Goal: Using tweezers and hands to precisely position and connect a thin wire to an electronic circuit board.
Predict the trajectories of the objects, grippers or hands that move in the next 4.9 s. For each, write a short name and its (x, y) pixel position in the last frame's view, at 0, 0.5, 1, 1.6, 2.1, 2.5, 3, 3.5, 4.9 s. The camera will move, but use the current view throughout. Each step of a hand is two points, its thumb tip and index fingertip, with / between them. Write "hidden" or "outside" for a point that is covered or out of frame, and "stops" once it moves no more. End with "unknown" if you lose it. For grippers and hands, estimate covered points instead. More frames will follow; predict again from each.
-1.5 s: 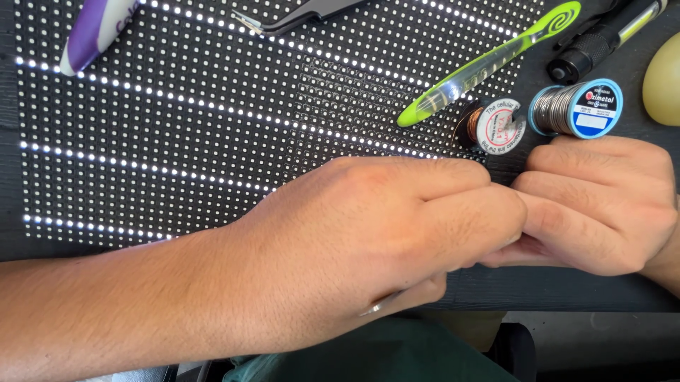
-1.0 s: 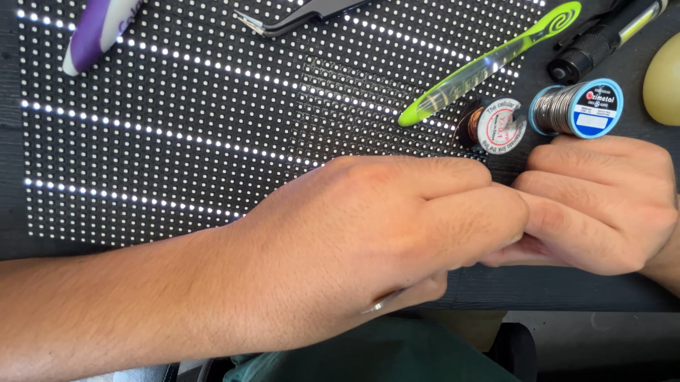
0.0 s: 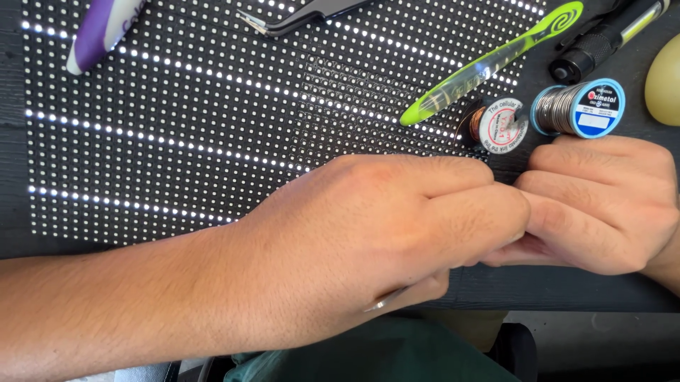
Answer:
silver perforated tweezers: (386, 300) (385, 300) (387, 292) (388, 298) (389, 301) (389, 300) (389, 300) (388, 301) (420, 250)
left hand: (418, 272)/(476, 255) (419, 266)/(476, 255) (421, 271)/(475, 254) (429, 264)/(474, 253) (434, 262)/(474, 256) (435, 263)/(473, 261) (435, 265)/(467, 262) (432, 258)/(469, 258) (448, 256)/(463, 264)
right hand: (481, 248)/(520, 207) (481, 246)/(516, 206) (471, 247)/(508, 201) (478, 247)/(511, 204) (479, 250)/(510, 204) (475, 252)/(513, 203) (477, 252)/(514, 206) (477, 247)/(514, 204) (468, 250)/(493, 189)

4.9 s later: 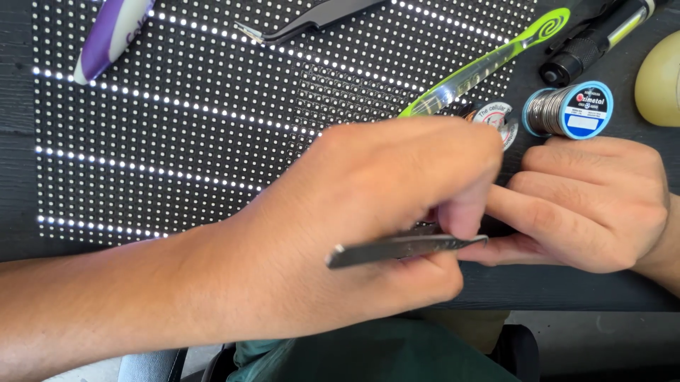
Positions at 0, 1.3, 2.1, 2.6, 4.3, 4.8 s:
silver perforated tweezers: (406, 247) (399, 279) (394, 281) (405, 262) (328, 73) (345, 60)
left hand: (434, 253)/(446, 260) (443, 258)/(477, 256) (440, 259)/(474, 254) (438, 254)/(467, 251) (229, 256)/(203, 220) (322, 255)/(252, 252)
right hand: (460, 249)/(483, 189) (460, 248)/(504, 203) (461, 247)/(501, 199) (469, 248)/(498, 202) unknown

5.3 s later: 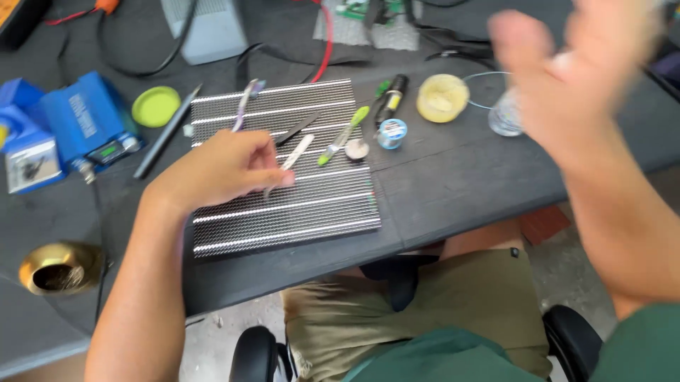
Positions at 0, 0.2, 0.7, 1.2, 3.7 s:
silver perforated tweezers: (293, 158) (281, 167) stops
thin light-blue wire with white probe ends: (483, 74) (483, 74) (563, 125) (498, 105) (464, 146)
left hand: (293, 180)/(269, 179) (260, 140)/(236, 147) (253, 102)/(248, 98) (308, 133)/(301, 126) (286, 154)/(269, 158)
right hand: (511, 19)/outside (541, 122)/(528, 98) (628, 122)/(619, 119) (599, 116)/(595, 118) (454, 65)/(445, 72)

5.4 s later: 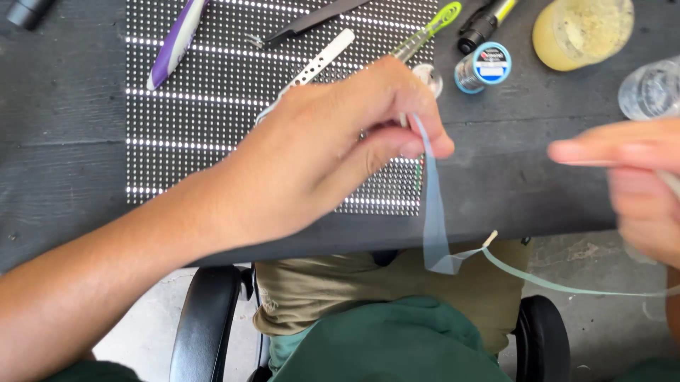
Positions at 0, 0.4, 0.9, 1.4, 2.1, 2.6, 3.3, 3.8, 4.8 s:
thin light-blue wire with white probe ends: (483, 250) (442, 200) (435, 180) (438, 171) (438, 170) (440, 169) (439, 171) stops
left hand: (413, 138)/(430, 139) (382, 147)/(402, 145) (397, 134)/(402, 150) (406, 131)/(407, 143) (405, 121)/(397, 144) (406, 121)/(395, 148) (404, 126)/(395, 148) (403, 123)/(394, 148) (402, 131)/(390, 152)
right hand: (612, 159)/(599, 139) (461, 128)/(451, 123) (439, 152)/(461, 112) (432, 145)/(444, 129) (430, 151)/(460, 132) (430, 149)/(466, 142) (430, 152)/(464, 139) (430, 154)/(460, 134) (430, 154)/(460, 141)

